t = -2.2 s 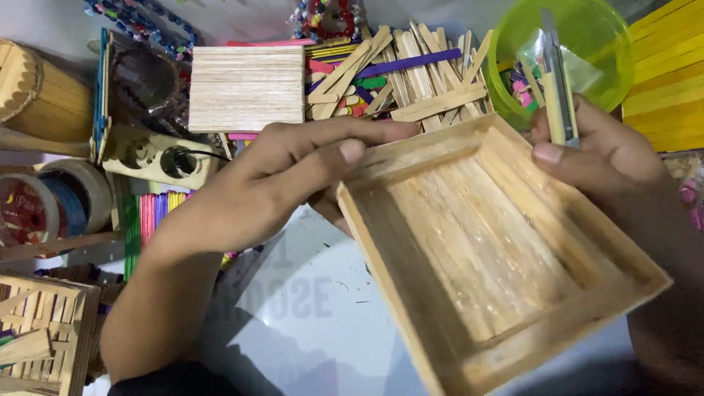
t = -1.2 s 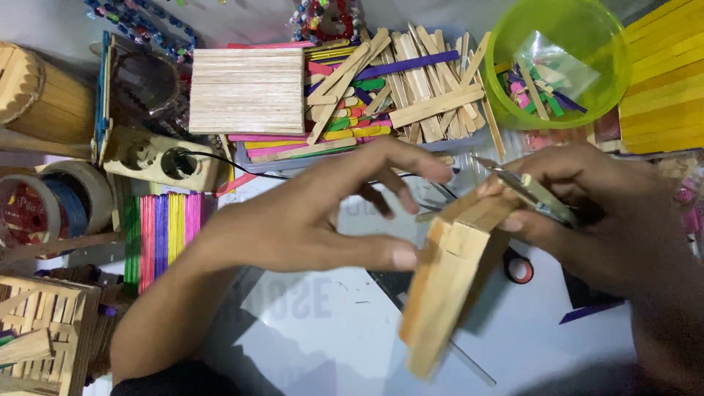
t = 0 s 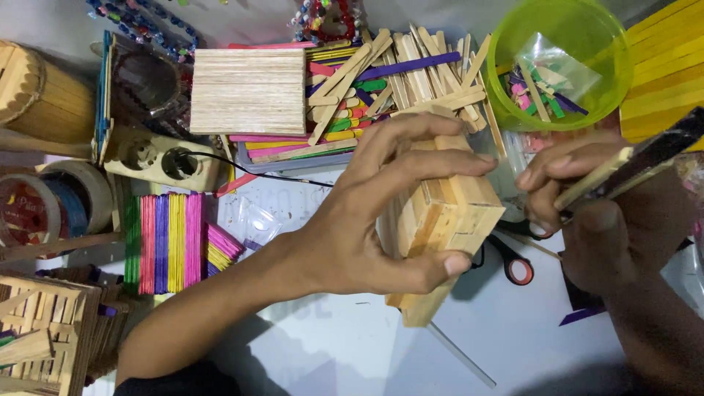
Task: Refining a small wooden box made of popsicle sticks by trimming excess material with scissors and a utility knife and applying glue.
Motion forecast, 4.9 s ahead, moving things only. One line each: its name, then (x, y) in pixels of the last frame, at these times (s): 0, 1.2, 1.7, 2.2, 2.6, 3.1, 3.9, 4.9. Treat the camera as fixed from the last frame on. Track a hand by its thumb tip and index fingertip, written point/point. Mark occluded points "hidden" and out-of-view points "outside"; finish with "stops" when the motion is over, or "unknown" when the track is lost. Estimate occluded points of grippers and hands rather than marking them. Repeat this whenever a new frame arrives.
wooden popsicle-stick box: (442, 215) (420, 216) (427, 221) (430, 230) (426, 236) (424, 251) (421, 264) (419, 266)
cream utility knife: (621, 171) (509, 235) (502, 238) (496, 240) (492, 241) (498, 225) (501, 219) (507, 212)
left hand: (462, 261)/(479, 166) (421, 216)/(442, 169) (428, 244)/(456, 198) (422, 252)/(453, 210) (415, 234)/(449, 204) (410, 217)/(448, 191) (408, 207)/(449, 193) (407, 211)/(454, 200)
right hand: (579, 202)/(553, 167) (514, 210)/(520, 212) (480, 232)/(486, 245) (476, 249)/(469, 259) (478, 245)/(462, 255) (494, 247)/(475, 231) (499, 233)/(478, 223) (499, 210)/(502, 223)

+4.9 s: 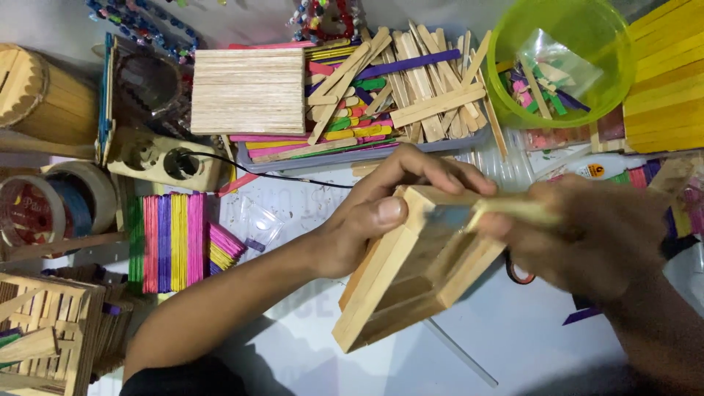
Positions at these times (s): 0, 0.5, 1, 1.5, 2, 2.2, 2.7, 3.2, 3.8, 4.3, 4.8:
wooden popsicle-stick box: (418, 264) (413, 264) (411, 261) (410, 264) (413, 265) (419, 266) (437, 201) (406, 158) (404, 111) (403, 124) (366, 122)
cream utility knife: (508, 209) (504, 225) (507, 225) (506, 221) (519, 220) (537, 194) (660, 134) (588, 265) (577, 180) (524, 184) (526, 170)
left hand: (405, 208)/(453, 197) (399, 204)/(447, 197) (400, 198)/(447, 193) (400, 203)/(449, 200) (400, 202)/(449, 203) (403, 209)/(449, 209) (429, 308)/(461, 225) (443, 281)/(449, 254) (443, 225)/(409, 189) (430, 155)/(445, 162) (400, 158)/(403, 151)
right hand: (500, 208)/(503, 221) (496, 234)/(475, 230) (514, 240)/(488, 237) (505, 234)/(481, 224) (529, 214)/(501, 227) (517, 193)/(533, 230) (641, 154)/(597, 150) (484, 300)/(474, 270) (499, 203)/(506, 192) (482, 197)/(483, 185) (530, 191)/(515, 128)

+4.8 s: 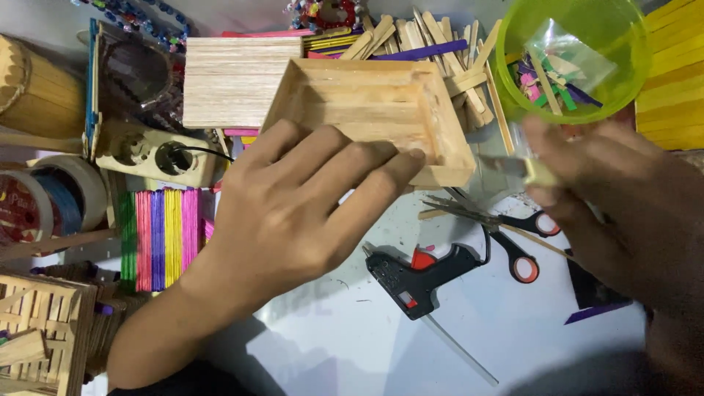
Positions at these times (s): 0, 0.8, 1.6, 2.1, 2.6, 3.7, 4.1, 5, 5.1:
wooden popsicle-stick box: (368, 121) (415, 137) (364, 145) (366, 152) (409, 142) (461, 78) (452, 110) (436, 89) (431, 86)
cream utility knife: (537, 172) (562, 209) (569, 224) (565, 235) (581, 165) (581, 229) (565, 258) (550, 252) (567, 233)
left hand: (405, 161)/(408, 153) (430, 176)/(434, 170) (394, 198)/(412, 186) (396, 220)/(416, 198) (427, 240)/(441, 231) (330, 183)/(366, 29) (410, 182)/(333, 124) (373, 125)/(380, 55) (370, 125)/(374, 55)
right hand: (540, 194)/(526, 126) (502, 205)/(510, 171) (596, 248)/(522, 212) (574, 241)/(515, 231) (524, 197)/(552, 90) (534, 187)/(562, 170) (535, 199)/(544, 194) (516, 207)/(551, 203) (493, 232)/(563, 196)

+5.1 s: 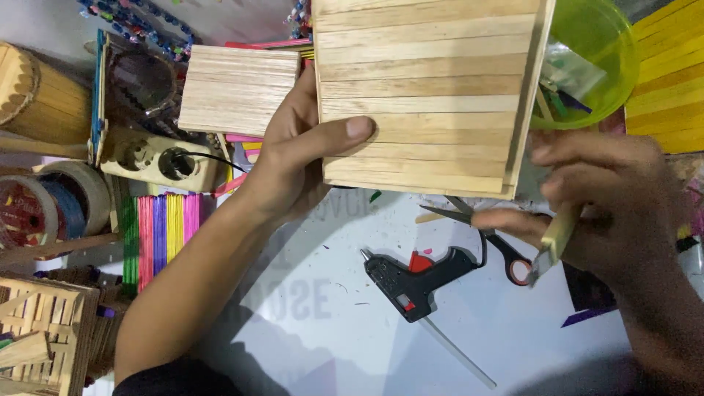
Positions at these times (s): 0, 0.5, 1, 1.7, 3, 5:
wooden popsicle-stick box: (424, 93) (426, 99) (450, 51) (406, 106) (378, 146) (382, 148)
cream utility knife: (558, 233) (559, 215) (691, 167) (580, 226) (590, 217) (531, 252)
left hand: (365, 131)/(369, 65) (395, 147)/(399, 92) (428, 189)/(421, 97) (387, 190)/(393, 130) (358, 215)/(373, 176) (361, 216)/(375, 175)
right hand: (487, 234)/(553, 198) (483, 220)/(557, 162) (583, 169)/(653, 114) (582, 224)/(586, 196) (573, 229)/(576, 249) (523, 253)/(562, 282)

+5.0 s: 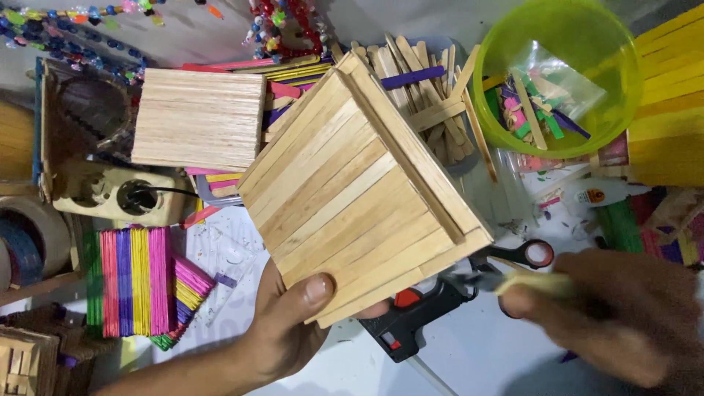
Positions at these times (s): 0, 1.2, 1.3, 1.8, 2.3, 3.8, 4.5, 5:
wooden popsicle-stick box: (357, 192) (411, 216) (408, 214) (420, 193) (454, 170) (413, 222) (363, 205) (360, 220)
cream utility knife: (531, 286) (560, 241) (560, 248) (567, 237) (541, 267) (500, 294) (514, 272) (512, 286)
left hand: (329, 284)/(353, 217) (390, 295)/(396, 218) (386, 295)/(390, 218) (361, 269)/(301, 141) (463, 312)/(469, 241) (426, 289)/(411, 219) (386, 305)/(368, 154) (376, 319)/(371, 171)
right hand: (522, 287)/(565, 321) (486, 297)/(534, 231) (503, 286)/(534, 235) (519, 282)/(537, 212) (497, 304)/(557, 206) (475, 294)/(486, 262) (517, 285)/(502, 238) (511, 283)/(482, 299)

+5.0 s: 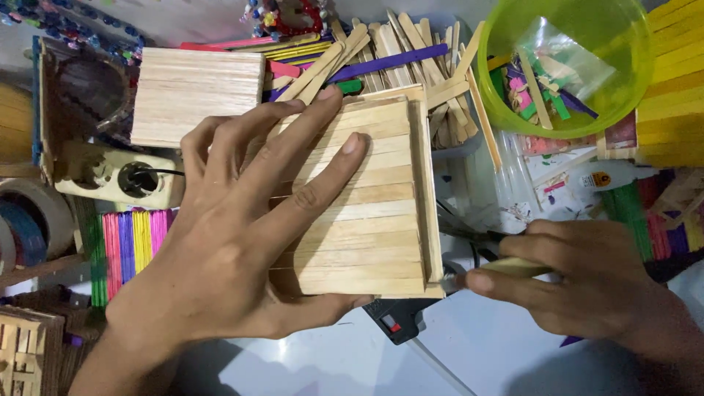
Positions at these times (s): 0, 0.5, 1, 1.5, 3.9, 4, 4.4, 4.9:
wooden popsicle-stick box: (352, 198) (348, 199) (304, 130) (322, 151) (148, 146) (161, 149) (184, 153) (215, 159)
cream utility knife: (508, 270) (515, 268) (516, 199) (569, 220) (578, 226) stops
black sandpaper piece: (674, 294) (674, 294) (674, 294) (674, 294) (674, 294) (674, 294) (604, 296) (625, 300)
left hand: (369, 298)/(362, 148) (362, 293)/(360, 148) (333, 229)/(289, 80) (351, 215)/(314, 88) (207, 272)/(94, 92) unknown
right hand: (508, 267)/(478, 282) (518, 278)/(489, 213) (503, 222)/(511, 172) (578, 256)/(579, 228) (699, 312)/outside (662, 322)/(684, 314) (599, 324)/(653, 296) (685, 320)/(671, 299)

